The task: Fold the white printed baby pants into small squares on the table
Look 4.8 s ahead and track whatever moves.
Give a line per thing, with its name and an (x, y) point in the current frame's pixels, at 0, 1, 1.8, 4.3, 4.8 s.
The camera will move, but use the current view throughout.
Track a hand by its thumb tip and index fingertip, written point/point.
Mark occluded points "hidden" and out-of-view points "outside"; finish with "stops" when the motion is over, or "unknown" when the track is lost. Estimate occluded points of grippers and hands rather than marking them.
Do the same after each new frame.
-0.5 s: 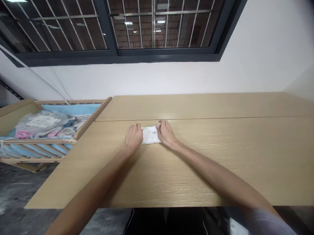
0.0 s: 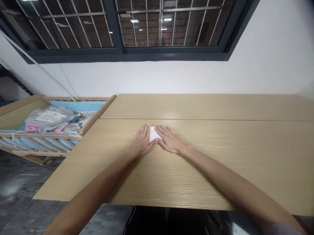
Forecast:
white printed baby pants: (154, 134) (158, 131) (154, 142) (108, 228) outside
left hand: (157, 140)/(150, 127) (155, 136)/(152, 130) (173, 161)/(162, 150) (106, 222)/(98, 233) unknown
right hand: (157, 140)/(155, 129) (161, 123)/(164, 114) (152, 139)/(144, 131) (110, 215)/(112, 204) (113, 233)/(106, 233)

